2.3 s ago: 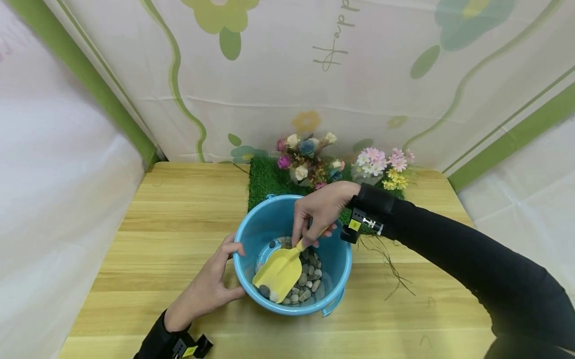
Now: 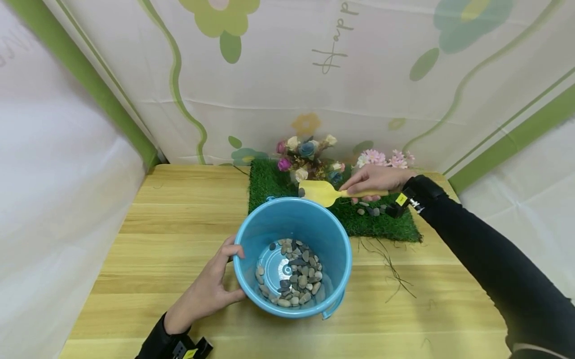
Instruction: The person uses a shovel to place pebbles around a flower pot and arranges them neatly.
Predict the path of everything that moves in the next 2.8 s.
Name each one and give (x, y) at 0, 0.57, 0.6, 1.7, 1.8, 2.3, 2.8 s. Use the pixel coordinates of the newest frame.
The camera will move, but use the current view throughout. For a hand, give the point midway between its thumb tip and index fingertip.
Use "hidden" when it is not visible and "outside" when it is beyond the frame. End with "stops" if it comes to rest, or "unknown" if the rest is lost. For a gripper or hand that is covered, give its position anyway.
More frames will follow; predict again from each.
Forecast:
yellow toy shovel: (329, 194) (321, 200) (321, 201) (321, 202) (322, 201) (330, 196) (316, 173)
right hand: (346, 193) (336, 203) (335, 203) (336, 210) (338, 209) (344, 198) (336, 179)

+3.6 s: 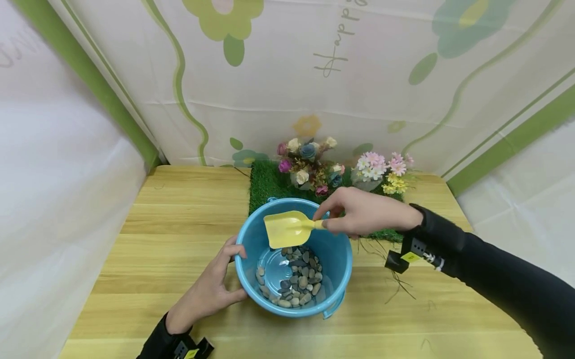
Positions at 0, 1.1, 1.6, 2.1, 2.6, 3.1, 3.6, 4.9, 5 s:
yellow toy shovel: (297, 227) (301, 241) (296, 244) (292, 247) (290, 249) (288, 250) (281, 255) (277, 261) (277, 261)
tan pebble: hidden hidden hidden hidden (266, 250) (264, 252) (260, 259) (258, 265) (256, 266)
right hand: (318, 224) (309, 243) (309, 247) (305, 249) (303, 251) (302, 253) (296, 257) (296, 263) (296, 263)

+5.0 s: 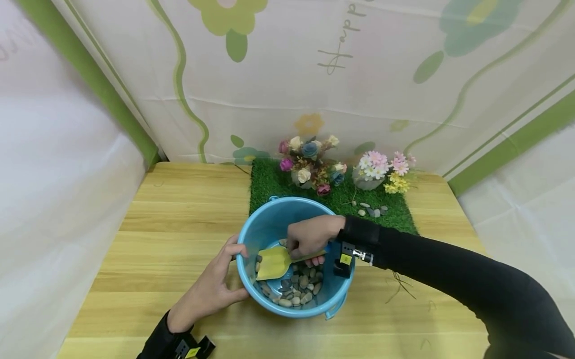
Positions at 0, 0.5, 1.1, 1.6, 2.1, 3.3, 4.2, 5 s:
yellow toy shovel: (279, 261) (282, 262) (286, 263) (288, 265) (287, 264) (294, 259) (323, 195) (322, 197)
tan pebble: (258, 266) (255, 269) (254, 273) (253, 276) (254, 276) (263, 274) (292, 194) (296, 194)
right hand: (298, 263) (302, 265) (307, 264) (309, 262) (307, 258) (317, 250) (345, 199) (336, 202)

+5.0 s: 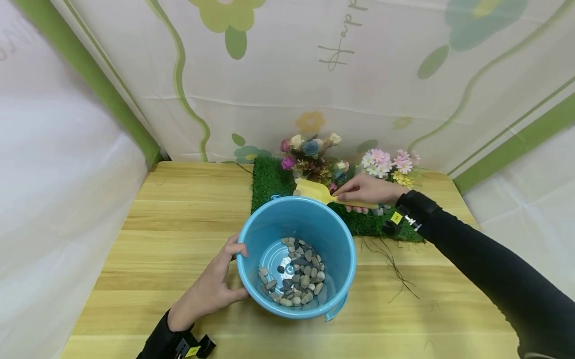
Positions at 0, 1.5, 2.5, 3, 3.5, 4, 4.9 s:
yellow toy shovel: (323, 195) (323, 191) (299, 210) (290, 239) (295, 255) stops
right hand: (338, 200) (338, 196) (322, 211) (306, 240) (307, 257) (317, 259) (311, 256)

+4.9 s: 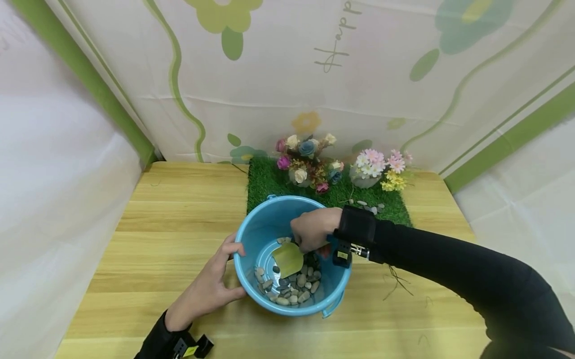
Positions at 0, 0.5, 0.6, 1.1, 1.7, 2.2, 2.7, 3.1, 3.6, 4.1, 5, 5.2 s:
yellow toy shovel: (291, 256) (282, 261) (283, 261) (279, 262) (278, 266) (279, 266) (281, 265) (285, 263) (290, 259) (300, 249) (324, 205) (329, 192)
dark gray pebble: (276, 269) (266, 275) (266, 275) (261, 274) (262, 280) (262, 282) (265, 284) (267, 284) (269, 281) (282, 269) (302, 216) (307, 199)
pale beige pebble: (260, 271) (260, 271) (260, 271) (257, 271) (257, 273) (256, 276) (257, 278) (258, 277) (259, 272) (267, 260) (291, 206) (299, 187)
right hand: (308, 254) (299, 254) (299, 253) (296, 257) (293, 259) (299, 258) (299, 256) (302, 250) (310, 245) (321, 238) (348, 204) (353, 194)

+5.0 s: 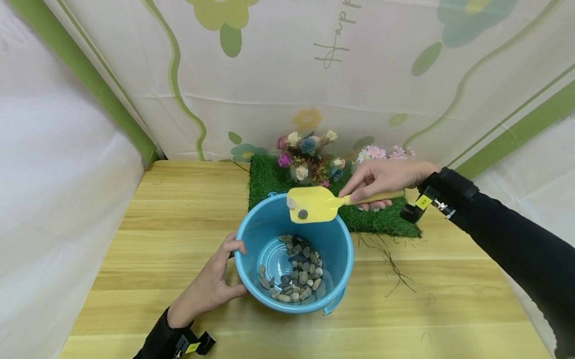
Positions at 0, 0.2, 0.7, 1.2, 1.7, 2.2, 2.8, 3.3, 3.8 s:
yellow toy shovel: (324, 202) (330, 190) (333, 186) (327, 198) (326, 199) (330, 199) (345, 215) (352, 220) (352, 220)
dark gray pebble: (303, 213) (308, 197) (312, 188) hidden hidden hidden hidden hidden hidden
pale beige pebble: (291, 203) (299, 185) (307, 179) hidden hidden hidden hidden hidden hidden
right hand: (348, 202) (354, 191) (354, 191) (344, 202) (338, 205) (346, 206) (357, 229) (357, 238) (365, 262)

